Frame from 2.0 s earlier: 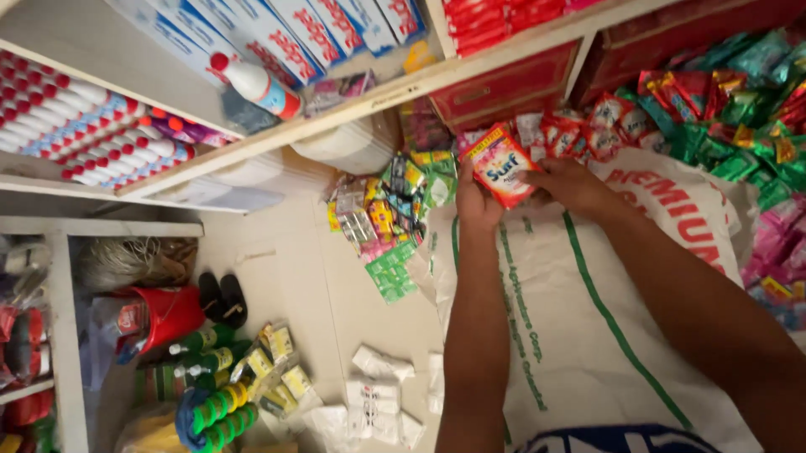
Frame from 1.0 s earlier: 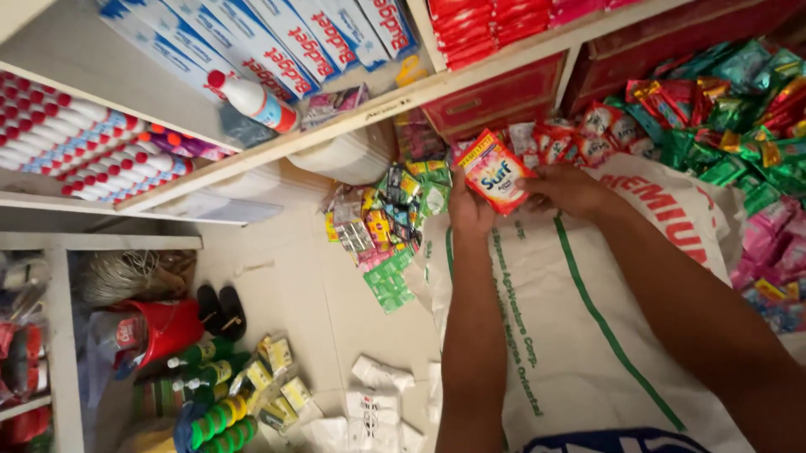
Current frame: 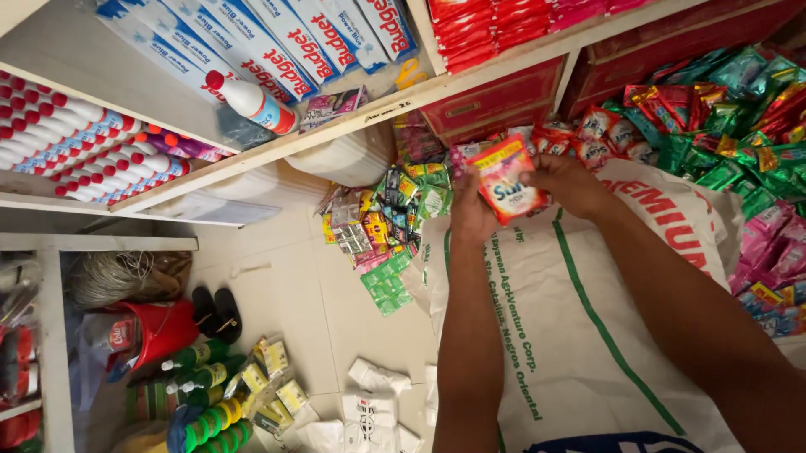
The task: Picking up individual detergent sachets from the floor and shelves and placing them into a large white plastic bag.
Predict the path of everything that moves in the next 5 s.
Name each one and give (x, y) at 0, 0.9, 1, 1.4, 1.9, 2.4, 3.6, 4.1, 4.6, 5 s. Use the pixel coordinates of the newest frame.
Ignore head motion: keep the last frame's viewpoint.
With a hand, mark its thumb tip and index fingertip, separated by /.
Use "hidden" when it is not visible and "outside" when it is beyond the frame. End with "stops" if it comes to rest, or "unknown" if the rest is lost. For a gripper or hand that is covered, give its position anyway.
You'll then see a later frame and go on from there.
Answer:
red-orange Surf detergent sachet: (508, 181) (508, 179) (507, 186) (507, 181) (506, 184) (523, 185) (546, 113) outside outside outside
left hand: (471, 172)/(485, 161) (485, 171)/(509, 169) (484, 172)/(509, 169) (486, 177)/(514, 170) (481, 177)/(514, 166) (468, 178)/(511, 160) (542, 142)/(539, 161) (508, 33)/(517, 59) outside (517, 80)/(524, 97)
right hand: (524, 179)/(526, 175) (498, 193)/(508, 149) (498, 198)/(504, 158) (495, 193)/(501, 152) (495, 193)/(505, 150) (557, 139)/(553, 141) (562, 51)/(559, 55) outside outside outside

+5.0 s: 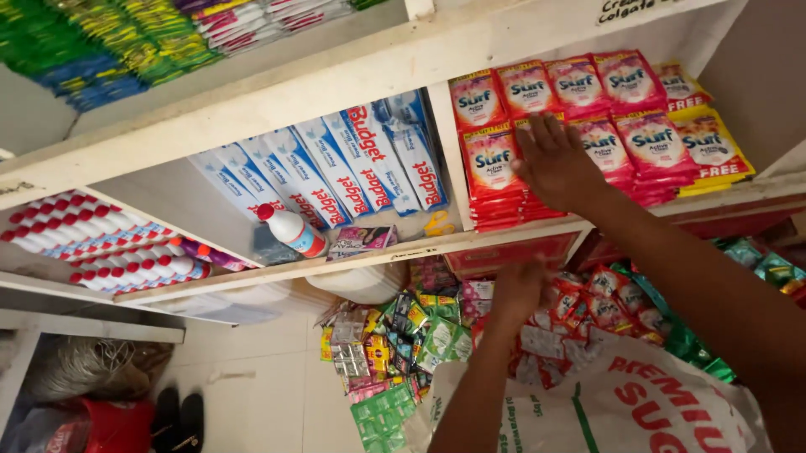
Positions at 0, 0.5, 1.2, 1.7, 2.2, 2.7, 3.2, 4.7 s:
red-orange Surf detergent sachet: (534, 141) (549, 166) stops
left hand: (546, 267)/(551, 280) (527, 323)/(532, 328) (522, 331)/(518, 329) (518, 318)/(512, 325) (521, 311)/(509, 312) (521, 331)/(511, 316) (520, 334)/(507, 339) (526, 350)/(529, 360)
right hand: (515, 160)/(521, 127) (590, 253)/(584, 246) (574, 328)/(571, 323) (583, 303)/(584, 299) (554, 314)/(556, 312) (528, 357)/(528, 358) (531, 363)/(529, 359) (548, 347)/(549, 348)

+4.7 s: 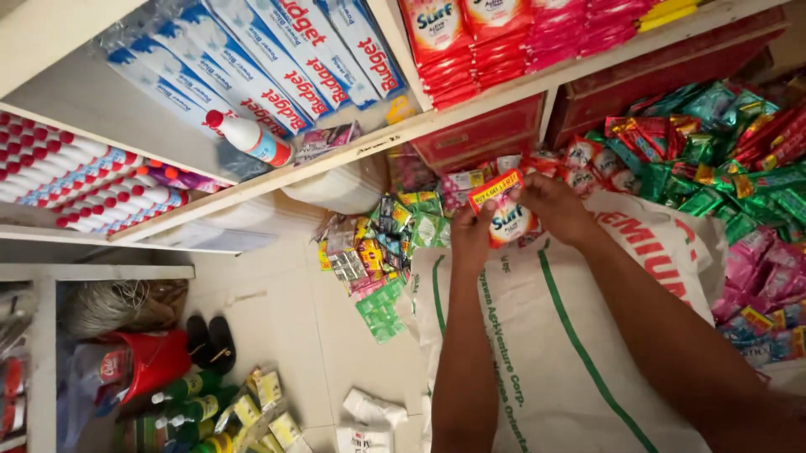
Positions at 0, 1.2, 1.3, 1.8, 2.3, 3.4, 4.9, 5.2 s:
red-orange Surf detergent sachet: (504, 211) (481, 212) (484, 214) (488, 211) (486, 220) (508, 228) (502, 230) (481, 221)
left hand: (491, 205)/(495, 214) (448, 206)/(465, 194) (457, 206)/(467, 196) (452, 203)/(473, 197) (450, 204)/(467, 201) (457, 205)/(480, 196) (455, 219)/(499, 201) (458, 217)/(495, 204)
right hand: (510, 197)/(512, 199) (507, 221)/(507, 215) (508, 214)/(506, 191) (495, 204)/(498, 203) (499, 217)/(496, 218) (510, 204)/(507, 202) (503, 210)/(515, 162) (467, 244)/(475, 195)

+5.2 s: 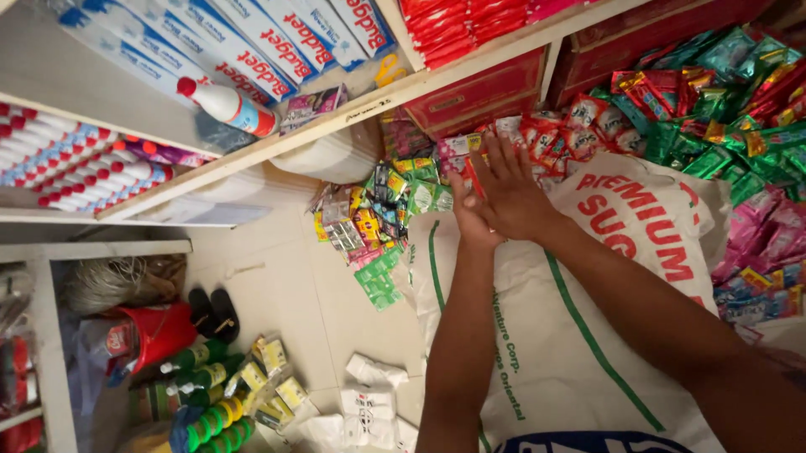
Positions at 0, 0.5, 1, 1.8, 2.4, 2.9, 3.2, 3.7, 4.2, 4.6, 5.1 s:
red-orange Surf detergent sachet: (480, 180) (496, 199) (532, 189) (521, 148) outside outside outside outside outside stops
left hand: (455, 177)/(495, 162) (470, 174)/(510, 158) (484, 169)/(526, 162) (520, 165)/(516, 156) (467, 30)/(481, 42) outside outside outside (466, 87)/(480, 93) (502, 174)/(501, 170) (496, 168)/(499, 169)
right hand: (465, 204)/(474, 152) (474, 186)/(484, 132) (538, 138)/(538, 114) (539, 101)/(534, 101) outside outside outside outside outside (500, 188)/(495, 184) (505, 178)/(500, 179)

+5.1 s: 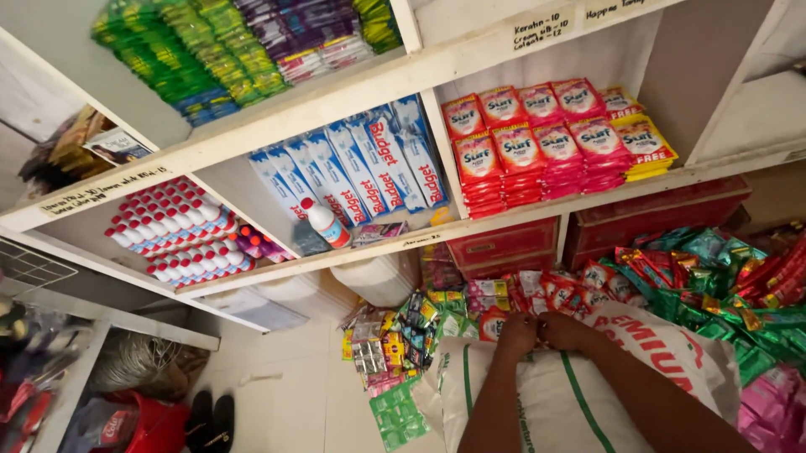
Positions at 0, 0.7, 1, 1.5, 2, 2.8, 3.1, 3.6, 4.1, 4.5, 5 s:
red-orange Surf detergent sachet: hidden hidden hidden hidden hidden hidden hidden hidden hidden (584, 304) (529, 292)
left hand: (532, 317)/(534, 319) (535, 315)/(535, 315) (536, 316)/(537, 316) (535, 316)/(537, 316) (540, 319)/(541, 319) (537, 310)/(538, 316) (541, 306)/(541, 310) (560, 319)/(560, 321) (570, 351)/(567, 352) (558, 315)/(554, 322) (502, 292)/(501, 282)
right hand: (539, 328)/(534, 329) (541, 328)/(535, 327) (544, 328)/(534, 326) (545, 330)/(535, 324) (547, 333)/(538, 326) (574, 285)/(578, 280) (608, 304)/(609, 302) (615, 326)/(616, 321) (602, 322)/(610, 321) (590, 299)/(594, 297) (563, 311)/(557, 299)

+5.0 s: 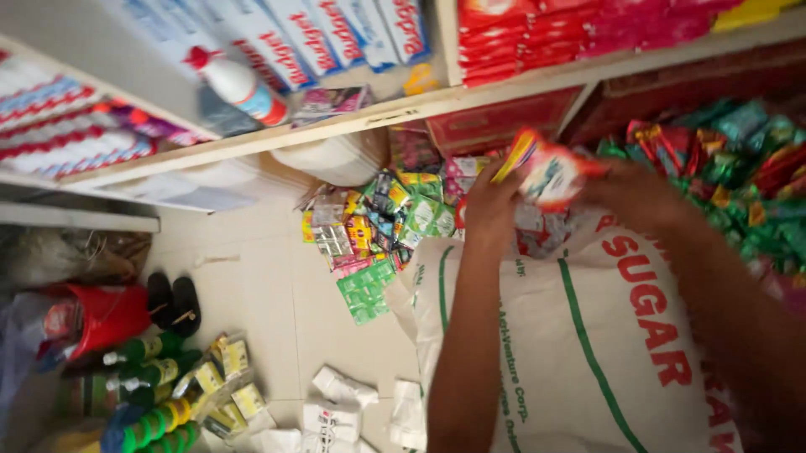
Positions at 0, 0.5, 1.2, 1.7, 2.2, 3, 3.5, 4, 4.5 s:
red-orange Surf detergent sachet: (548, 172) (518, 220) (530, 222) (530, 229) (529, 223) (529, 230) (518, 211) (518, 195) (509, 211)
left hand: (517, 174)/(514, 160) (499, 197)/(500, 209) (508, 203)/(514, 216) (508, 199)/(515, 221) (505, 204)/(514, 212) (504, 206)/(509, 209) (487, 197)/(502, 201) (513, 217)/(502, 198) (486, 207)/(494, 192)
right hand: (585, 196)/(577, 180) (535, 228)/(514, 215) (541, 207)/(539, 214) (538, 198)/(541, 212) (538, 200)/(538, 204) (548, 201)/(547, 201) (531, 227)/(537, 229) (535, 219)/(541, 210) (532, 241)/(532, 232)

